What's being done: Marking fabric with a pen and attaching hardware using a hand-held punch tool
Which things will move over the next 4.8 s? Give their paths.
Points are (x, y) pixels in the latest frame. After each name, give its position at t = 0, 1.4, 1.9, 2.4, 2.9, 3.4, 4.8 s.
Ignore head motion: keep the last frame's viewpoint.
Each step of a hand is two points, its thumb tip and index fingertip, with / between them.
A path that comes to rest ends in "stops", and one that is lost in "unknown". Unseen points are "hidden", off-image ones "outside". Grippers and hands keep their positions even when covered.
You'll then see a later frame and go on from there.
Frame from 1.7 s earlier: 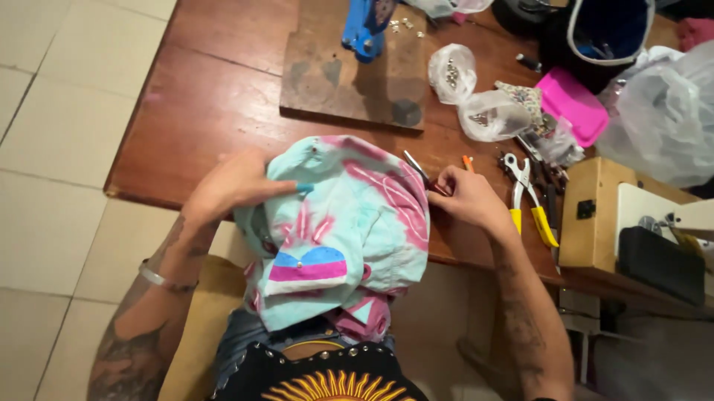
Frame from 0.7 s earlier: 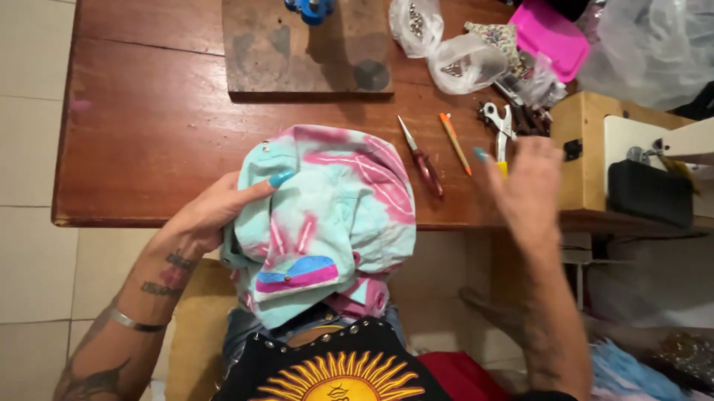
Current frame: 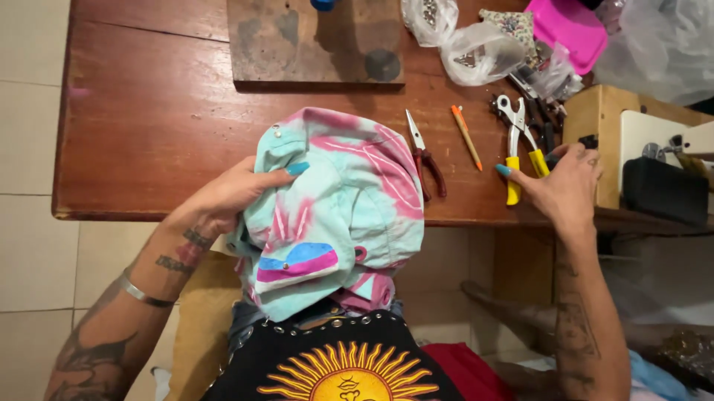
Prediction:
mint and pink painted denim garment: (332, 209) hidden hidden outside (183, 102) (183, 86) (161, 97)
yellow-handled rotary hole punch: (520, 143) (518, 313) (505, 289) (427, 280) (399, 290) (393, 303) (347, 230)
right hand: (506, 170)/(560, 155) (521, 387)/(483, 315) (495, 363)/(478, 291) (418, 327)/(433, 280) (378, 318)/(417, 276) (392, 327)/(388, 302) (328, 263)/(323, 252)

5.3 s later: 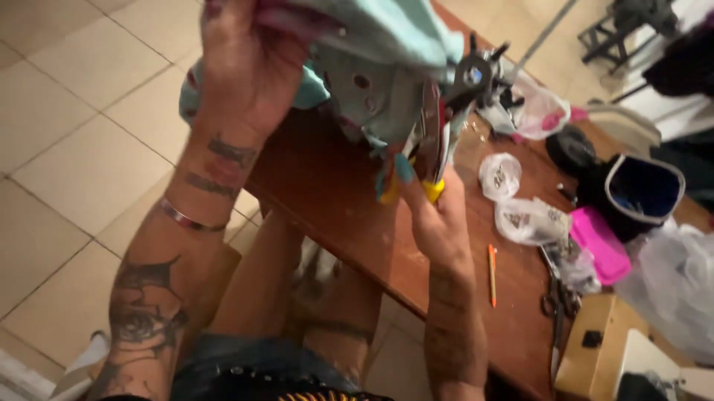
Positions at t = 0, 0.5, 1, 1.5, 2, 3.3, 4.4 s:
mint and pink painted denim garment: (346, 61) (301, 180) (264, 275) (301, 276) (296, 279) (335, 273) (315, 269)
yellow-handled rotary hole punch: (433, 128) (471, 195) (359, 355) (347, 381) (351, 373) (335, 377) (337, 377)
right hand: (399, 166)/(391, 180) (449, 207)/(457, 148) (338, 379)/(331, 380) outside/(319, 396) (336, 400)/(324, 389) (315, 396)/(309, 398) (324, 393)/(323, 379)

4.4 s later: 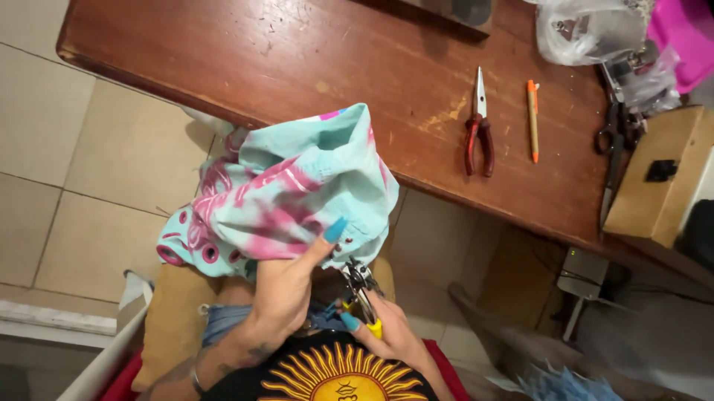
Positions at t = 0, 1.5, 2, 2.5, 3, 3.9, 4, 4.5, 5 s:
mint and pink painted denim garment: (292, 192) (293, 191) (286, 191) (281, 193) (277, 195) (277, 205) (281, 194) (283, 199) (285, 209)
yellow-handled rotary hole punch: (360, 295) (360, 273) (351, 271) (347, 276) (345, 277) (333, 296) (328, 283) (321, 298) (322, 305)
left hand: (333, 235)/(333, 216) (328, 252)/(330, 241) (308, 236)/(308, 218) (315, 241)/(297, 219) (300, 244)/(273, 222) (304, 276)/(301, 260) (309, 266)/(308, 257) (312, 264)/(306, 269) (314, 280)/(303, 259)
right hand: (350, 318)/(345, 298) (347, 300)/(334, 282) (338, 297)/(330, 277) (335, 297)/(331, 270) (332, 297)/(329, 268) (311, 312)/(322, 277) (306, 307)/(321, 268) (358, 289)/(335, 258) (337, 268)/(358, 250)

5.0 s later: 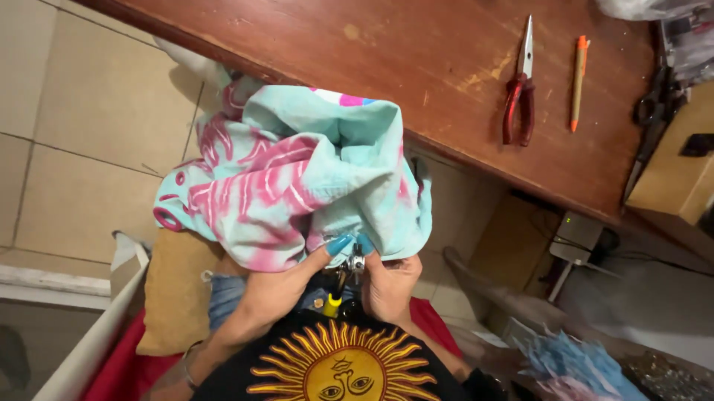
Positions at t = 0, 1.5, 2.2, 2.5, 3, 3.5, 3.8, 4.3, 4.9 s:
mint and pink painted denim garment: (301, 176) (308, 175) (295, 176) (291, 177) (298, 181) (305, 174) (306, 173) (297, 171) (280, 169)
yellow-handled rotary hole punch: (344, 281) (352, 275) (334, 267) (327, 267) (343, 271) (343, 275) (351, 277) (353, 273) (346, 272)
left hand: (336, 255)/(320, 231) (339, 235)/(335, 215) (328, 237)/(330, 217) (318, 237)/(317, 240) (316, 257)/(305, 231) (350, 249)/(340, 214) (328, 226)/(323, 200) (318, 215)/(309, 195) (361, 256)/(335, 210)
right hand: (358, 242)/(379, 223) (376, 237)/(421, 215) (357, 259)/(374, 238) (355, 265)/(377, 236) (396, 247)/(403, 200) (378, 213)/(407, 194) (391, 202)/(403, 193) (425, 206)/(430, 202) (375, 230)/(376, 219)

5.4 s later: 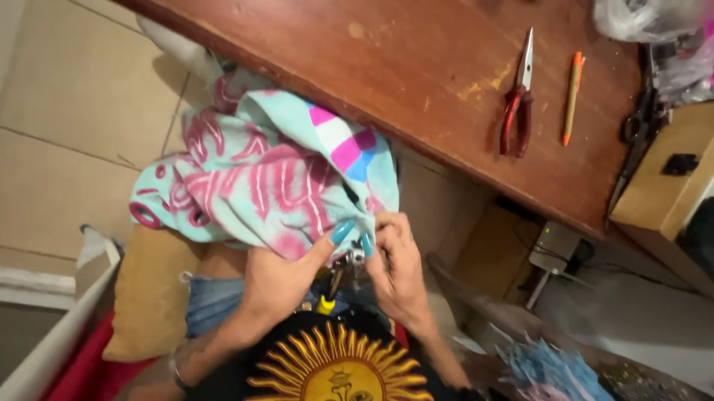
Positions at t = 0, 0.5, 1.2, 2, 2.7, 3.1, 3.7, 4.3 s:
mint and pink painted denim garment: (279, 173) (269, 180) (265, 182) (257, 190) (262, 185) (262, 183) (261, 197) (253, 201)
yellow-handled rotary hole punch: (340, 276) (332, 289) (331, 292) (323, 294) (337, 289) (338, 287) (335, 291) (336, 303)
left hand: (339, 251)/(305, 217) (337, 254)/(332, 215) (326, 266)/(317, 238) (324, 268)/(320, 260) (335, 261)/(340, 241) (337, 256)/(329, 229) (338, 275)/(338, 250) (334, 272)/(316, 228)
right hand: (369, 247)/(374, 256) (360, 249)/(365, 240) (356, 271)/(378, 255) (357, 282)/(368, 257) (373, 260)/(375, 273) (373, 256)/(375, 274) (374, 263)/(376, 275) (357, 286)/(355, 285)

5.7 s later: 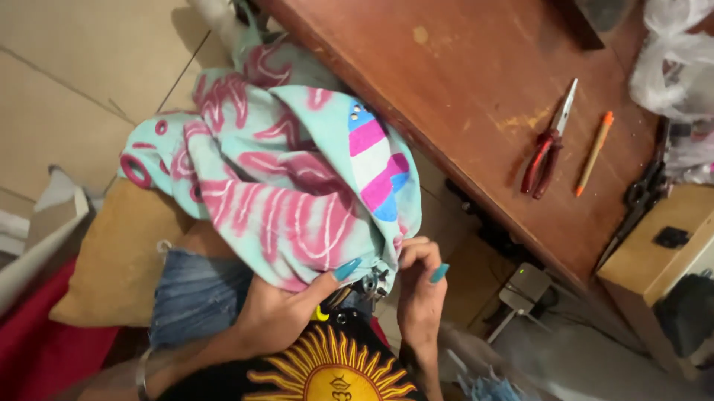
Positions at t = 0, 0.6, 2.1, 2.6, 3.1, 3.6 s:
mint and pink painted denim garment: (284, 178) (319, 176) (320, 182) (324, 183) (314, 185) (313, 181)
yellow-handled rotary hole punch: (351, 293) (367, 289) (353, 287) stops
left hand: (343, 275)/(340, 259) (359, 270)/(358, 237) (342, 259)/(323, 221) (333, 257)/(307, 218) (343, 262)/(319, 219) (341, 261)/(313, 222)
right hand: (432, 273)/(397, 269) (446, 232)/(444, 234) (389, 271)/(417, 279) (395, 269)/(397, 251) (384, 263)/(421, 270) (379, 254)/(369, 284)

